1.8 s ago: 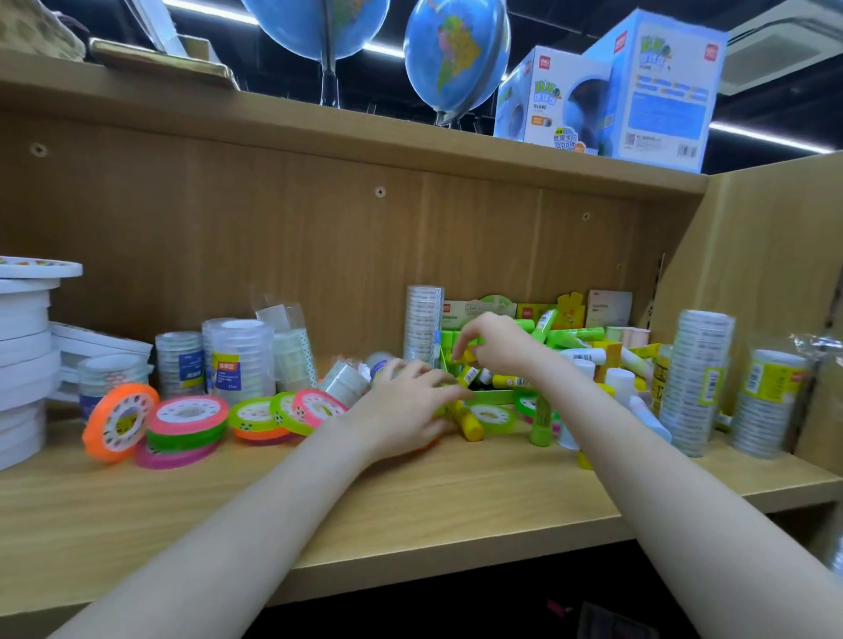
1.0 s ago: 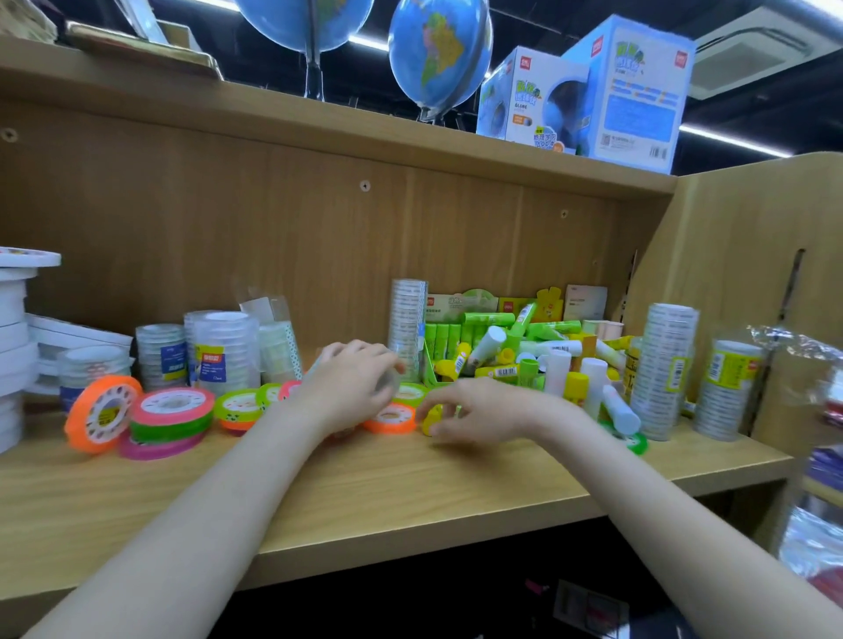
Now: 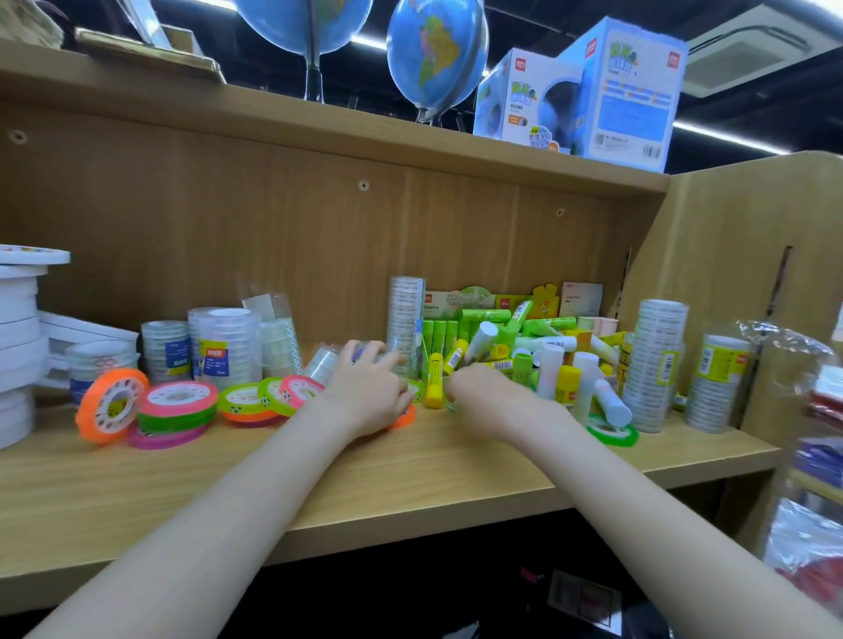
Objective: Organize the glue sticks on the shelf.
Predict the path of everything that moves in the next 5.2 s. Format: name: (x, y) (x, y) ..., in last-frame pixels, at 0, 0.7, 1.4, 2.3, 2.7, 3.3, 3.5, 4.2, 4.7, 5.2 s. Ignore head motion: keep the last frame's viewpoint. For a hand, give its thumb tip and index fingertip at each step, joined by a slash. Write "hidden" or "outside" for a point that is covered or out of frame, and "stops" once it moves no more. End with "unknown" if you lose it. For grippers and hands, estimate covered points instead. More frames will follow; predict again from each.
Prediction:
small yellow glue stick: (435, 382) (430, 396) (424, 329) (438, 347) (434, 352) stops
bunch of white and yellow glue sticks: (568, 381) (568, 381) (568, 381) (568, 381) (568, 381) (568, 381) (577, 390) (561, 381) (511, 370) (524, 378)
translucent green glue stick: (522, 369) (522, 369) (522, 369) (522, 369) (522, 369) (522, 369) (520, 384) (517, 378) (472, 364) (487, 377)
orange tape roll: (404, 418) (394, 434) stops
left hand: (419, 386)/(409, 391) (443, 398)/(445, 380) (426, 327)/(426, 316) (439, 341)/(432, 342) (404, 343)/(416, 318) (465, 375)/(472, 334) (524, 387)/(507, 331) (536, 370)/(516, 355) (481, 359)/(473, 336) (493, 378)/(478, 336)
right hand: (476, 391)/(457, 393) (467, 403)/(467, 382) (481, 359)/(461, 342) (457, 362)/(452, 348) (451, 372)/(455, 350) (532, 361)/(547, 329) (531, 403)/(578, 334) (523, 388)/(538, 377) (482, 374)/(500, 360) (494, 369)/(516, 342)

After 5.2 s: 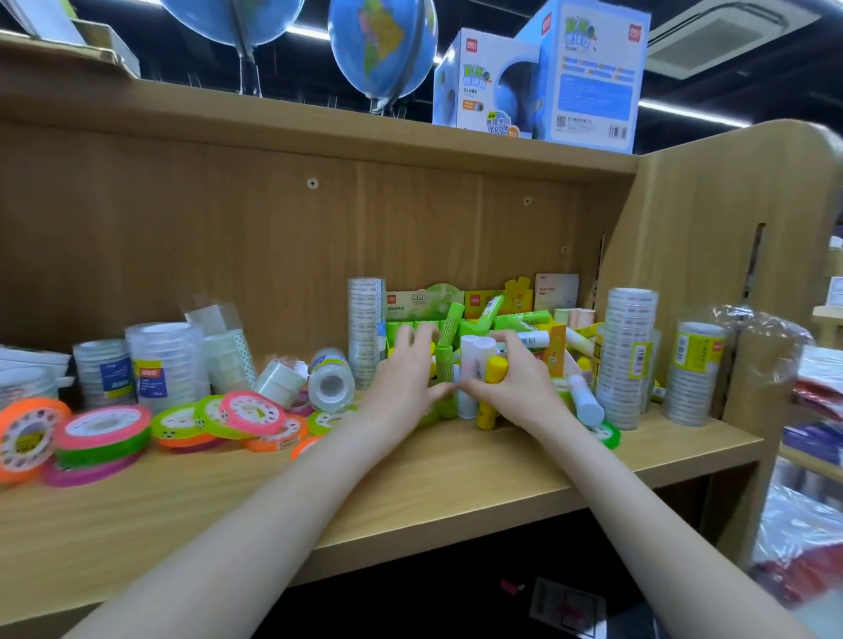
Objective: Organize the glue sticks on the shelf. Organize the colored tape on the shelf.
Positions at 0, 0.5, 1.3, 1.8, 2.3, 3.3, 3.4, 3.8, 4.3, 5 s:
translucent green glue stick: (445, 382) (425, 376) stops
orange tape roll: (306, 449) (306, 449) (198, 467) (144, 475) (126, 470) stops
light green tape roll: (410, 424) (408, 436) (408, 427) (254, 481) (234, 482) (198, 484) stops
green tape roll: (603, 435) (603, 435) (603, 435) (603, 435) (603, 435) (603, 435) (603, 435) (603, 435) (583, 431) (474, 452)
white glue stick: (584, 398) (584, 398) (584, 398) (584, 398) (584, 398) (584, 398) (584, 398) (584, 398) (584, 398) (545, 424)
green glue stick: hidden hidden hidden (532, 418) (532, 418) (470, 301) (442, 308) hidden hidden hidden
left hand: (457, 381)/(440, 337) (434, 409)/(417, 388) (421, 437)/(412, 422) (302, 501)/(314, 458) (288, 454)/(300, 429) (414, 357)/(404, 316) (407, 359)/(403, 325) (408, 354)/(407, 327) (436, 375)/(434, 341) (489, 448)/(474, 446)
right hand: (457, 372)/(480, 341) (451, 375)/(467, 383) (462, 384)/(490, 353) (403, 434)/(397, 419) (423, 437)/(403, 423) (473, 301)/(488, 290) (447, 312)/(457, 299) (469, 302)/(468, 303) (580, 435)/(566, 417) (515, 425)/(523, 418)

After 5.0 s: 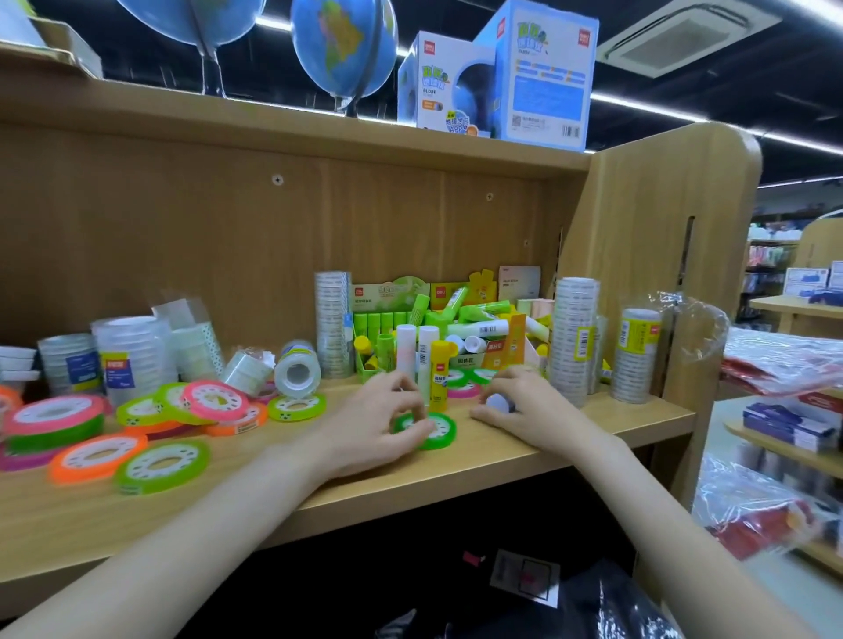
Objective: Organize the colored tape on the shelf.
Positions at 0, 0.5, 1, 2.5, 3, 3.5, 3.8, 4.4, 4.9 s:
green tape roll: (425, 430) (376, 420) (367, 420) (367, 425) (186, 484) (177, 487) (183, 483) (95, 403) (100, 436)
green tape roll: (485, 377) (485, 377) (485, 377) (456, 428) (239, 452) (193, 457) (189, 466) (93, 371) (91, 404)
green and magenta tape roll pair: (461, 385) (461, 385) (461, 385) (501, 429) (294, 448) (287, 438) (278, 444) (268, 418) (269, 417)
white glue stick: (498, 404) (499, 317) (399, 318) (388, 327) stops
left hand: (436, 423)/(429, 426) (391, 389)/(364, 403) (392, 358)/(383, 321) (383, 427)/(382, 421) (197, 492)/(192, 473) (168, 510)/(218, 435) (197, 505)/(190, 473) (99, 380)/(70, 405) (189, 406)/(182, 374)
right hand: (469, 406)/(480, 400) (514, 319)/(505, 302) (417, 301)/(419, 303) (464, 438)/(477, 426) (253, 462)/(258, 420) (279, 461)/(288, 433) (265, 469)/(284, 444) (241, 418)/(245, 407) (349, 378)/(334, 376)

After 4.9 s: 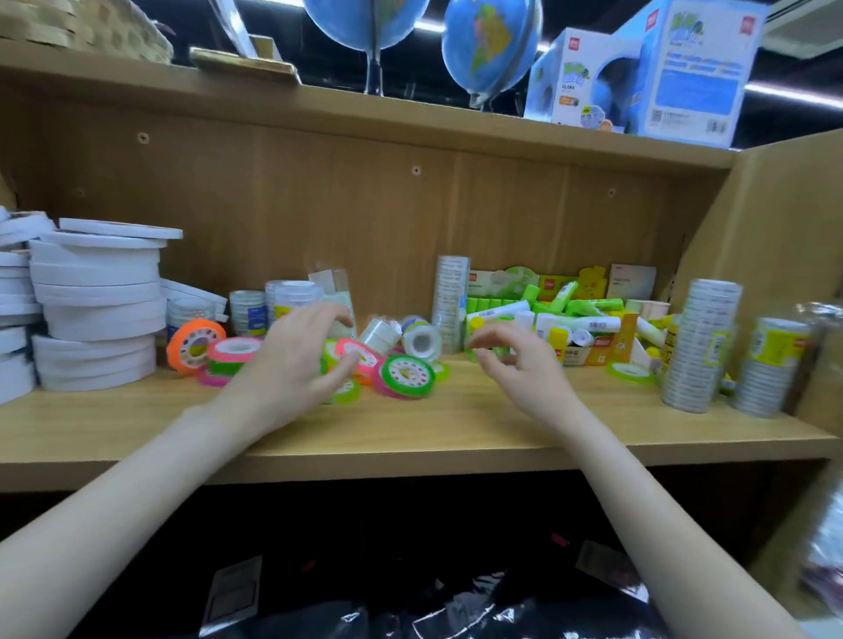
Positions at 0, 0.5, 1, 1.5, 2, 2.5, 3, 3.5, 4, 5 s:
green tape roll: (297, 371) (294, 399) stops
green tape roll: (283, 344) (277, 367) stops
lime tape roll: (631, 373) (631, 373) (629, 372) (627, 372) (625, 371) (597, 414) (416, 306) (399, 318) stops
tall stack of clear tape: (701, 345) (701, 345) (624, 335) (574, 321) stops
clear tape stack with yellow label: (771, 366) (771, 366) (771, 366) (771, 366) (771, 366) (771, 366) (771, 366) (771, 366) (768, 356) (506, 349)
wide stack of clear tape: hidden hidden (693, 353) (693, 353) (693, 353) (693, 353) (693, 353) (693, 353) (701, 354) (434, 317)
left hand: (361, 354)/(348, 329) (559, 360)/(542, 314) (561, 363)/(553, 325) (558, 363)/(554, 324) (555, 375)/(559, 324) (522, 358)/(525, 318) (359, 367)/(355, 358) (465, 348)/(468, 344) (691, 367)/(684, 300) (430, 320)/(422, 262)
right hand: (477, 350)/(464, 347) (665, 374)/(723, 324) (597, 371)/(629, 337) (570, 354)/(595, 325) (630, 385)/(622, 351) (588, 428)/(601, 419) (413, 314)/(419, 307) (597, 332)/(590, 318) (728, 380)/(799, 321) (487, 385)/(507, 289)

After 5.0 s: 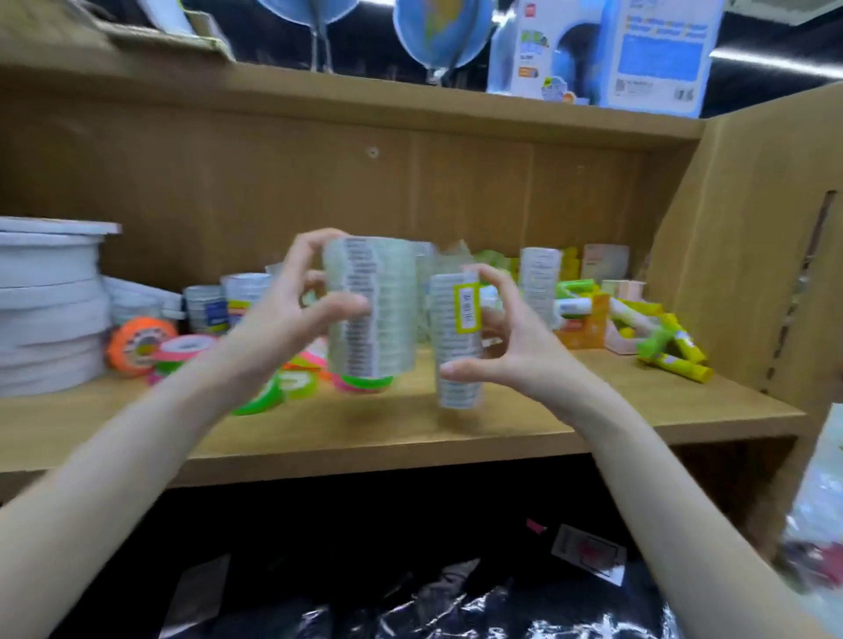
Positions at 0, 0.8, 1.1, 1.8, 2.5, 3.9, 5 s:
tall stack of clear tape: (539, 287) (539, 287) (539, 287) (539, 287) (539, 287) (542, 307) (382, 323)
clear tape stack with yellow label: (457, 337) (342, 338) (342, 338) (342, 338) (342, 338) (342, 338) (337, 332)
wide stack of clear tape: (371, 306) (140, 342) (128, 345) stops
green and yellow glue stick pair: (669, 356) (669, 356) (561, 402) (570, 389) (613, 362) hidden (605, 332)
left hand: (362, 310)/(357, 248) (162, 325)/(71, 264) (330, 418)/(315, 406) (510, 378)/(511, 361) (563, 368)/(569, 356) (496, 319)/(501, 289) (347, 319)/(326, 253)
right hand: (438, 375)/(458, 274) (331, 359)/(384, 282) (532, 399)/(554, 383) (540, 411)/(540, 372) (606, 368)/(605, 351) (532, 297)/(548, 233) (376, 318)/(384, 251)

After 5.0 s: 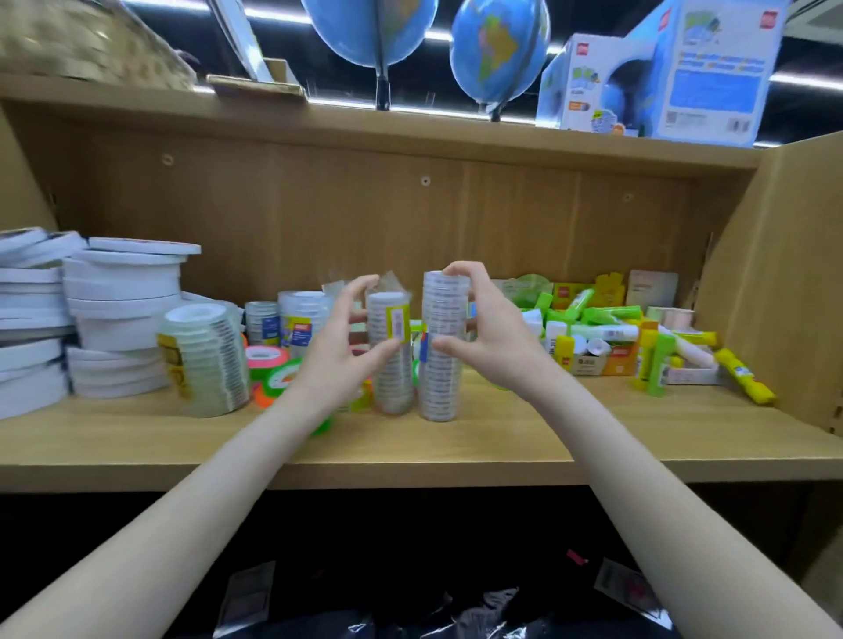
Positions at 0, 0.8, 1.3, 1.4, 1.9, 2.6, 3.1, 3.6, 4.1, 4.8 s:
green and magenta tape roll pair: (443, 382) (443, 382) (443, 382) (443, 382) (443, 382) (443, 382) (443, 382) (472, 395) (466, 387) (432, 381)
tall stack of clear tape: (443, 345) (421, 322) (381, 300) (381, 301) (401, 295) stops
clear tape stack with yellow label: (391, 350) (321, 297) (315, 304) (318, 305) (345, 278) (362, 318) (357, 324) (348, 334) stops
short clear tape pack with blue label: (431, 348) (431, 348) (431, 348) (431, 348) (431, 348) (438, 332) (442, 349) (440, 341) stops
left hand: (402, 339)/(386, 277) (333, 287)/(313, 228) (324, 291)/(303, 237) (327, 291)/(305, 233) (368, 299)/(369, 251) (390, 342)/(380, 353) (396, 381)/(397, 359) (502, 406)/(508, 377) (484, 391)/(488, 375) (600, 301)/(586, 307)
right hand: (429, 339)/(439, 276) (411, 305)/(436, 254) (372, 293)/(380, 250) (372, 289)/(380, 247) (421, 286)/(410, 274) (445, 326)/(432, 310) (448, 346)/(437, 329) (539, 366)/(563, 302) (545, 384)/(567, 319) (623, 343)/(617, 300)

